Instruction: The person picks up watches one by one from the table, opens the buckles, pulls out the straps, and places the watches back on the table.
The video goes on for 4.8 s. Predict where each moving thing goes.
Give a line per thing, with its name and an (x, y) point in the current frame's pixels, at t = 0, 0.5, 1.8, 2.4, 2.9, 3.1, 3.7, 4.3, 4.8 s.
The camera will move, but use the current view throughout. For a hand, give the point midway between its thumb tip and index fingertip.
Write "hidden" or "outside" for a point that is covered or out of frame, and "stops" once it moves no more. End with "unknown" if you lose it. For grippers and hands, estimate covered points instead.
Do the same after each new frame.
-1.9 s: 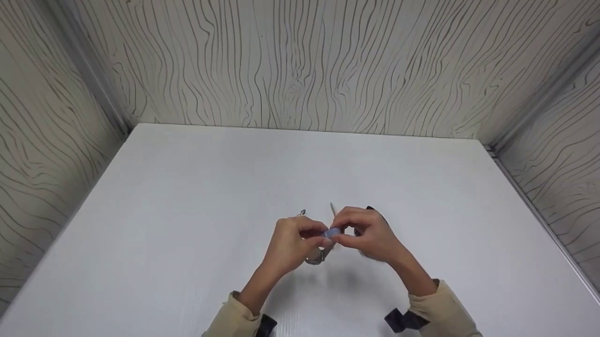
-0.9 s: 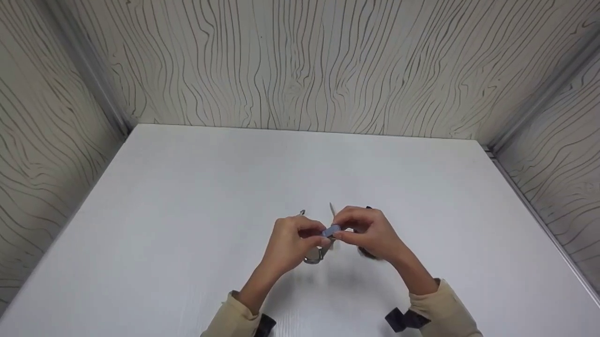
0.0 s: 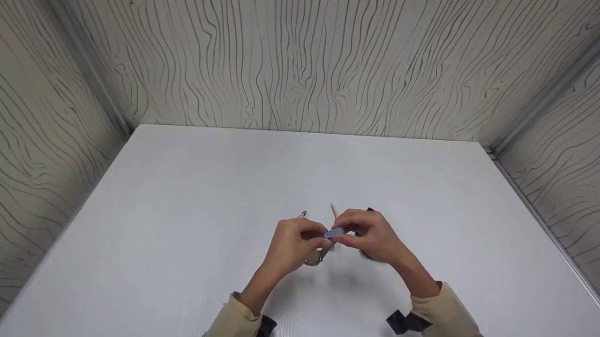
right hand: (341, 243) (347, 237) (355, 233) stops

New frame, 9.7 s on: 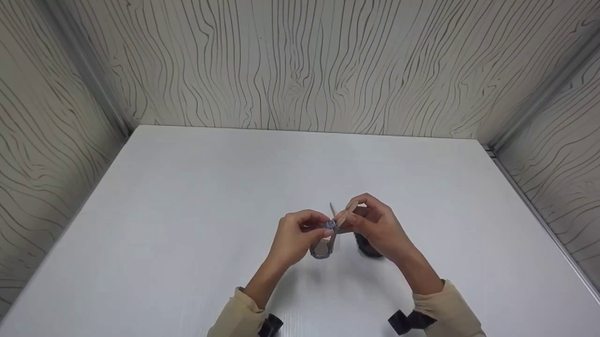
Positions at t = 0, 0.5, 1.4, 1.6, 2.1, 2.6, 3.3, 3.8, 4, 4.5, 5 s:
blue-gray strap wristwatch: (322, 249) (323, 251) (324, 250) (324, 250) (324, 250) (325, 251) (324, 246) (321, 244) (317, 245) (305, 250) (295, 249)
left hand: (338, 234) (337, 233) (335, 233) (335, 232) (331, 228) (329, 227) (320, 222) (312, 222) (308, 224) (295, 227) (284, 227)
right hand: (353, 223) (346, 231) (343, 232) (343, 232) (343, 234) (344, 237) (349, 234) (348, 230) (345, 233) (333, 237) (323, 234)

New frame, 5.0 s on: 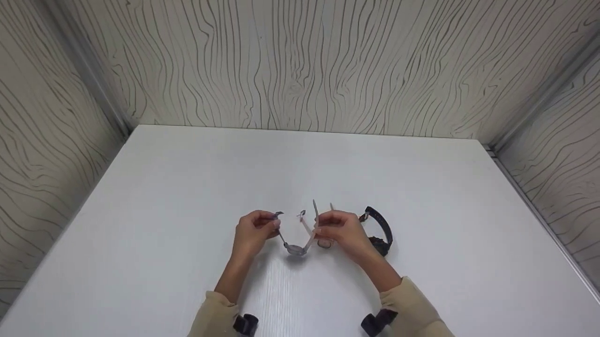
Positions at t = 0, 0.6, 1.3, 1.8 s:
blue-gray strap wristwatch: (295, 250) (285, 251) (278, 251) (276, 251)
left hand: (285, 227) (275, 228) (269, 228) (267, 229)
right hand: (323, 234) (310, 235) (303, 233) (300, 230)

